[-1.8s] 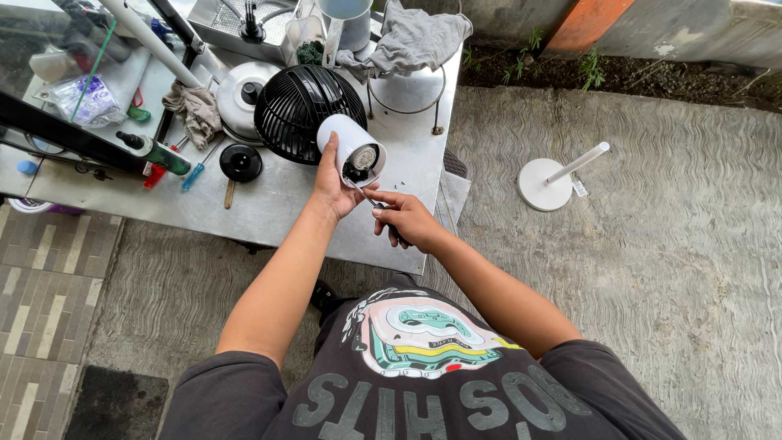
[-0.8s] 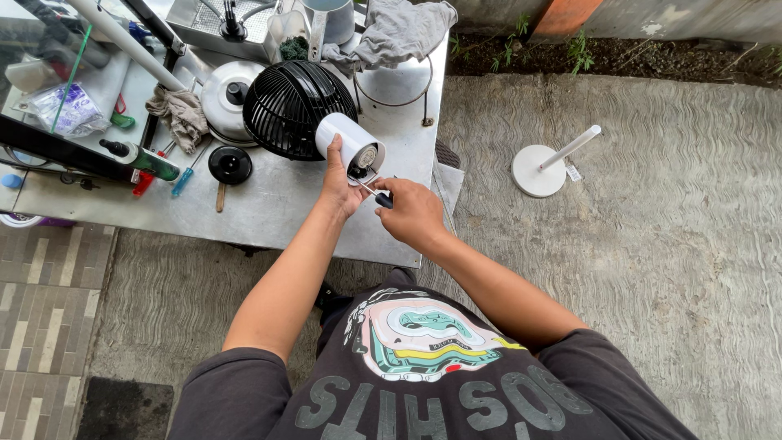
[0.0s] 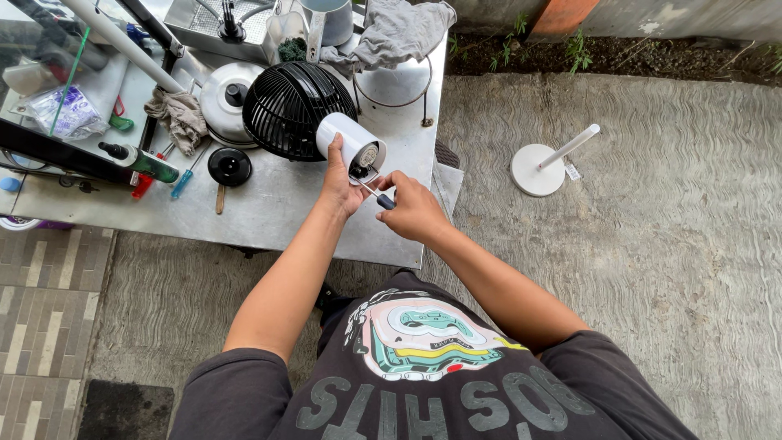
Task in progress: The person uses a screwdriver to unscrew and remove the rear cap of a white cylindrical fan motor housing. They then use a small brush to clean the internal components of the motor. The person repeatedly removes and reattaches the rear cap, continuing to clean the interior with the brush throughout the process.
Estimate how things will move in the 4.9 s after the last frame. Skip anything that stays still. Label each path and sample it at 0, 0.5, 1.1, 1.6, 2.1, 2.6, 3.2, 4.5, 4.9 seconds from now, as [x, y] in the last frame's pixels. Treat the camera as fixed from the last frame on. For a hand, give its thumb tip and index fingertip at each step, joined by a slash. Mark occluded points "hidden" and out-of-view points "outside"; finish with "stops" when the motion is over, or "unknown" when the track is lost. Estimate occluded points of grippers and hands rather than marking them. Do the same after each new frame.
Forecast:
black-handled screwdriver: [385, 202] [385, 205] [385, 200] [385, 209] [389, 208] [432, 205] [429, 214] [415, 209] [436, 193]
left hand: [333, 136]/[363, 147] [334, 135]/[364, 148] [335, 135]/[362, 147] [336, 135]/[364, 146] [336, 135]/[365, 146] [332, 139]/[360, 150] [332, 139]/[358, 152] [329, 139]/[357, 152] [313, 128]/[352, 142]
right hand: [376, 212]/[384, 186] [383, 194]/[381, 194] [374, 213]/[383, 188] [381, 197]/[377, 199] [384, 207]/[382, 204] [433, 211]/[429, 204] [424, 213]/[425, 205] [419, 212]/[401, 185] [428, 186]/[421, 166]

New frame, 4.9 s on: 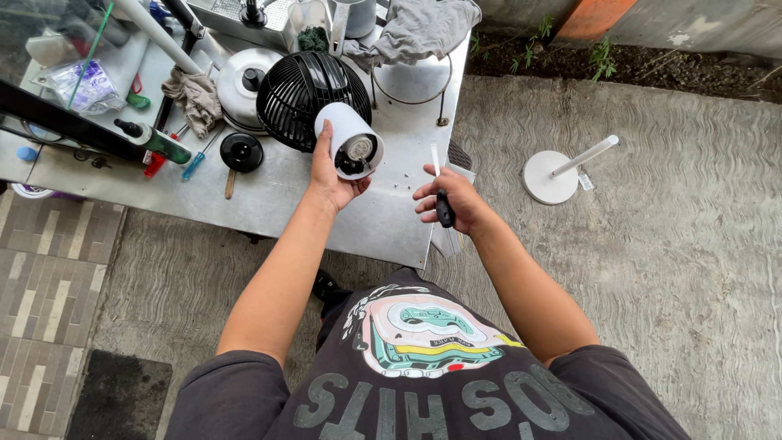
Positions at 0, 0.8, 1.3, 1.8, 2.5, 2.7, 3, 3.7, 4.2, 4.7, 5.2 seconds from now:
fan head with white motor housing and black grille: [324, 114] [318, 112] [321, 113] [320, 117] [326, 134] stops
black-handled screwdriver: [441, 196] [363, 178] [362, 180] [367, 183] [391, 217] [389, 207] [397, 220] [402, 215] [394, 208] [395, 207] [396, 198]
left hand: [322, 123]/[359, 139] [307, 119]/[350, 133] [313, 118]/[352, 128] [326, 126]/[359, 137] [349, 167]/[370, 166] [353, 169]/[370, 166] [353, 173]/[371, 170] [353, 170]/[371, 169] [355, 167]/[372, 166] stops
right hand: [434, 188]/[428, 167] [361, 176]/[349, 153] [356, 169]/[347, 148] [367, 167]/[351, 153] [385, 211]/[372, 188] [399, 222]/[381, 188] [393, 205]/[375, 203] [394, 205]/[377, 200] [396, 214]/[384, 196] [395, 217]/[383, 184] [411, 214]/[390, 188]

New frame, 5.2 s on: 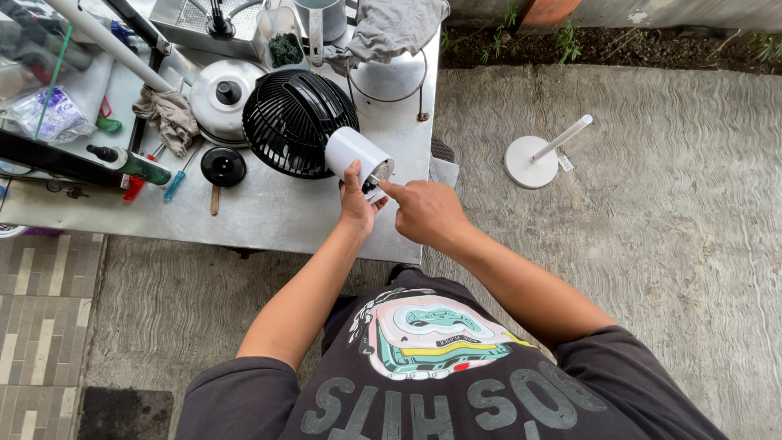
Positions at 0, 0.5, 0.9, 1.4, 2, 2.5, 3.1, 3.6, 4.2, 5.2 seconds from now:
fan head with white motor housing and black grille: [319, 134] [317, 134] [317, 136] [317, 134] [316, 131] [318, 129] [318, 130] [316, 124] [303, 123] [304, 119]
black-handled screwdriver: [391, 193] [401, 199] [401, 200] [402, 203] [402, 204] [403, 206] [405, 208] [411, 201] [379, 152] [388, 164]
left hand: [352, 163]/[363, 166] [349, 162]/[365, 162] [351, 163]/[372, 166] [352, 161]/[377, 167] [356, 158]/[366, 163] [356, 158]/[367, 161] [357, 159]/[368, 165] [333, 142]/[363, 157] [299, 136]/[341, 151] [305, 126]/[354, 140]
right hand: [407, 208]/[384, 184] [392, 211]/[397, 183] [391, 211]/[398, 187] [401, 194]/[398, 204] [394, 202]/[391, 193] [389, 198]/[390, 194] [404, 193]/[393, 194] [408, 195]/[397, 189] [356, 157]/[363, 146] [388, 171]/[371, 143]

